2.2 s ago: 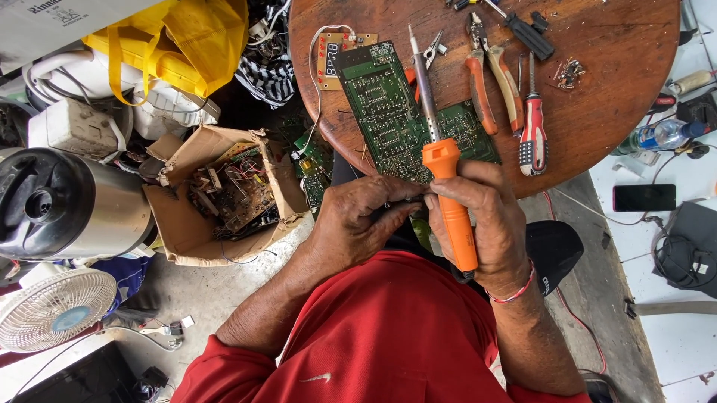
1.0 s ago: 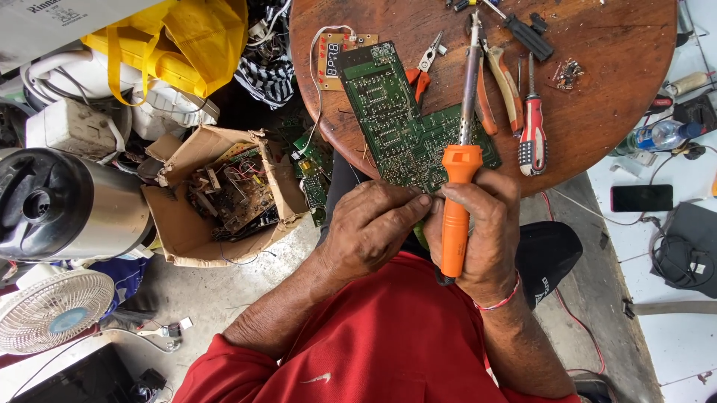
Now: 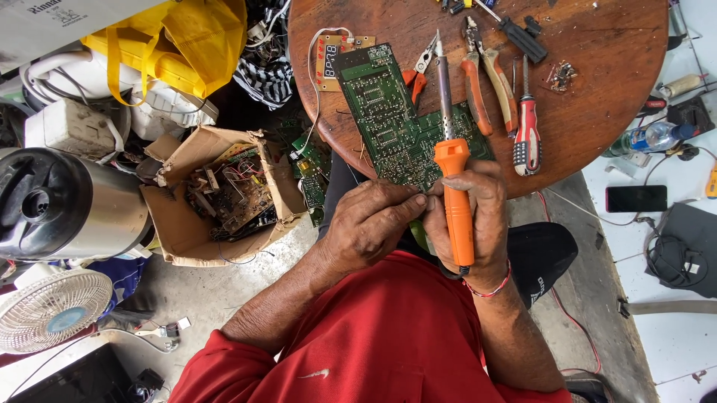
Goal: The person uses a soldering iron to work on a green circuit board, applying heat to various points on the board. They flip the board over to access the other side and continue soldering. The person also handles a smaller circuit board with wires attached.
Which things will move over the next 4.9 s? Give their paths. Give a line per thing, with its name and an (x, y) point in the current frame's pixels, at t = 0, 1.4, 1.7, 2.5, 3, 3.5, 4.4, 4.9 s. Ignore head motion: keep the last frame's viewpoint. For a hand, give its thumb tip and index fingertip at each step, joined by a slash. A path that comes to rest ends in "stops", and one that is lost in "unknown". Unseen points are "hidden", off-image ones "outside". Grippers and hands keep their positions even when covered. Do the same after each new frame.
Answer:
orange soldering iron: (451, 162) (473, 163) (477, 150) (471, 148) (480, 147) (550, 174) (455, 188) (488, 203)
small dark capacitor: hidden (429, 195) (439, 193) (444, 203) (446, 201) hidden hidden hidden
left hand: (414, 208)/(430, 201) (417, 193)/(424, 186) (418, 200)/(415, 194) (426, 197)/(436, 178) (405, 176)/(428, 193) (445, 173)/(443, 163) (323, 87)/(331, 79) (404, 12)/(426, 22)
right hand: (435, 195)/(452, 181) (439, 201)/(470, 182) (455, 193)/(487, 167) (454, 196)/(489, 161) (456, 199)/(496, 163) (510, 207)/(556, 192) (409, 226)/(435, 206) (435, 240)/(466, 221)

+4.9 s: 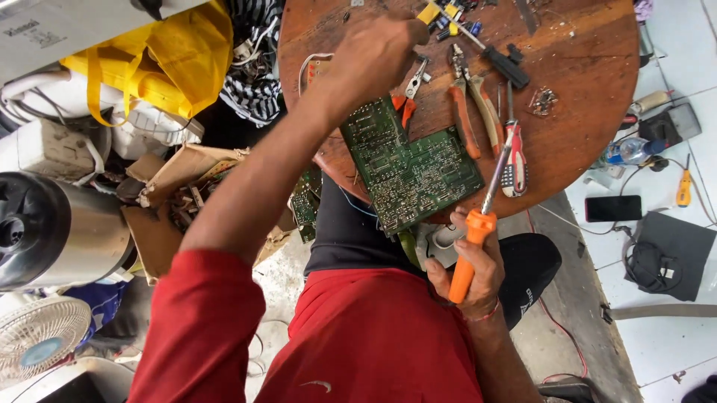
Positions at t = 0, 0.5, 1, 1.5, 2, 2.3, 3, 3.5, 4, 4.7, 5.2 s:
orange soldering iron: (479, 227) (526, 252) (525, 246) (491, 236) (402, 208) (422, 221) (625, 187) (620, 201) (622, 205) (630, 204) (637, 207)
large L-shaped green circuit board: (399, 161) (399, 161) (399, 161) (399, 161) (388, 162) (394, 170) (490, 143) (481, 165) (479, 172) (485, 173) (487, 174)
large black cylindrical capacitor: hidden hidden hidden hidden hidden hidden (447, 176) (445, 219) (436, 218) (450, 217) (453, 221)
left hand: (392, 40)/(413, 49) (422, 45)/(432, 48) (434, 47)/(434, 32) (445, 10)/outside (328, 135)/(302, 108) (330, 139)/(309, 105) (377, 151)/(357, 113) (430, 165)/(442, 155) (420, 153)/(423, 156) (449, 213)/(447, 163) (454, 237)/(443, 177)
right hand: (429, 264)/(459, 246) (473, 278)/(504, 269) (472, 272)/(501, 262) (445, 271)/(474, 255) (383, 234)/(385, 224) (392, 238)/(403, 240) (605, 214)/(626, 210) (615, 239)/(624, 232) (610, 238)/(629, 224) (614, 235)/(632, 222) (622, 243)/(646, 228)

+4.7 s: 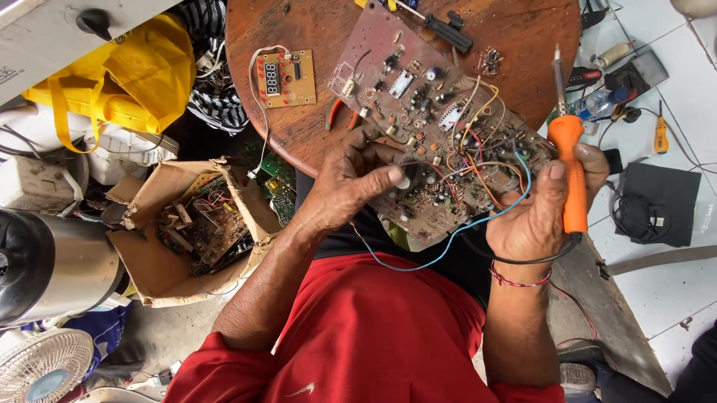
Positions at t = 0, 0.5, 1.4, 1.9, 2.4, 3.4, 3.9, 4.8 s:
orange soldering iron: (566, 135) (571, 137) (587, 148) (598, 171) (564, 214) (454, 237) (424, 216) (416, 209)
large L-shaped green circuit board: (431, 132) (433, 132) (437, 133) (435, 144) (420, 171) (368, 194) (357, 171) (355, 175)
left hand: (398, 174)/(395, 128) (405, 196)/(391, 141) (419, 203)/(381, 122) (406, 197)/(381, 127) (404, 188)/(379, 124) (331, 168)/(339, 155) (324, 175)/(332, 163) (325, 185)/(332, 175)
right hand: (554, 167)/(573, 154) (562, 173)/(584, 157) (571, 190)/(596, 169) (550, 217)/(544, 181) (551, 255)/(504, 207) (433, 286)/(441, 263) (418, 252)/(426, 221) (416, 236)/(424, 214)

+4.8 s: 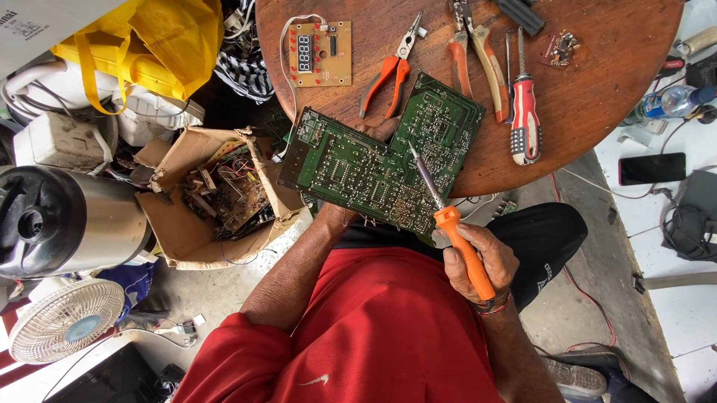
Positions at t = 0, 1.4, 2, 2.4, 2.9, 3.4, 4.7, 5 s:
orange soldering iron: (448, 221) (447, 217) (445, 218) (443, 217) (441, 218) (438, 219) (435, 214) (435, 213)
left hand: (351, 175)/(359, 165) (354, 181)/(360, 175) (354, 184)/(359, 179) (355, 186)/(360, 181) (355, 187)/(359, 183) (354, 187)/(357, 184) stops
right hand: (445, 250)/(456, 227) (450, 246)/(458, 223) (447, 246)/(454, 224) (444, 246)/(453, 225) (441, 247)/(452, 227) (439, 247)/(449, 227) (432, 244)/(442, 222) (434, 243)/(443, 220)

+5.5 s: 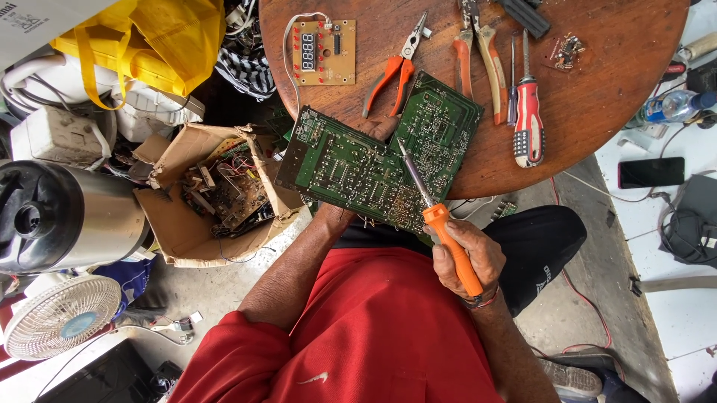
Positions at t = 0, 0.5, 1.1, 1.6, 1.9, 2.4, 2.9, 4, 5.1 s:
orange soldering iron: (436, 218) (434, 219) (441, 194) (462, 171) (433, 165) (424, 168) (445, 183) (463, 205) (477, 204)
large L-shaped green circuit board: (382, 163) (385, 165) (393, 162) (410, 131) (391, 124) (394, 133) stops
large black cylindrical capacitor: hidden hidden hidden (348, 181) (347, 208) (361, 186) (391, 200) (405, 220) (409, 226)
left hand: (352, 189)/(352, 190) (352, 191)/(351, 192) (387, 175)/(382, 178) (357, 189)/(351, 171) (361, 229)/(358, 201) (379, 212)/(373, 175) (377, 208)/(400, 198) (408, 233)/(407, 206) (417, 240)/(412, 204)
right hand: (435, 245)/(444, 224) (429, 246)/(440, 227) (403, 223)/(429, 204) (425, 199)/(448, 183) (400, 190)/(418, 174) (388, 198)/(413, 179) (410, 218)/(448, 212) (432, 226)/(453, 227) (454, 224)/(470, 229)

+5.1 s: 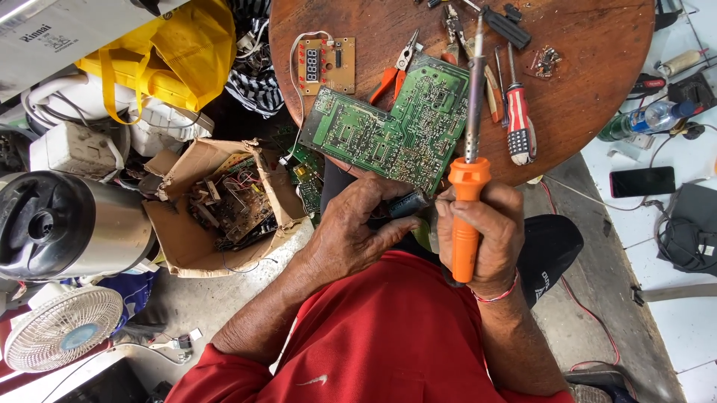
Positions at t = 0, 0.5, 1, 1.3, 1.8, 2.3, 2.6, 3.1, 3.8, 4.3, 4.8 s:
orange soldering iron: (468, 181) (459, 174) (451, 172) (462, 173) (488, 188) (492, 189) (490, 188) (494, 185) (452, 176) (440, 172) (453, 175)
large black cylindrical capacitor: (407, 205) (414, 202) (417, 199) (418, 201) (380, 172) (382, 172) (356, 171) (383, 157) (392, 197) (404, 209) (406, 214)
left hand: (414, 218)/(409, 184) (412, 208)/(413, 185) (413, 204)/(417, 188) (412, 207)/(415, 190) (368, 172)/(381, 158) (382, 174)/(392, 168) (349, 144)/(365, 166) (372, 151)/(396, 148) (389, 155)/(409, 185) (397, 163)/(411, 193) (404, 165)/(419, 197)
right hand: (448, 202)/(462, 203) (439, 195)/(453, 191) (434, 195)/(442, 187) (447, 191)/(453, 187) (463, 208)/(477, 206) (467, 208)/(481, 207) (466, 210)/(478, 206) (469, 208)/(485, 202) (424, 204)/(446, 195) (421, 206)/(436, 189) (432, 198)/(446, 191)

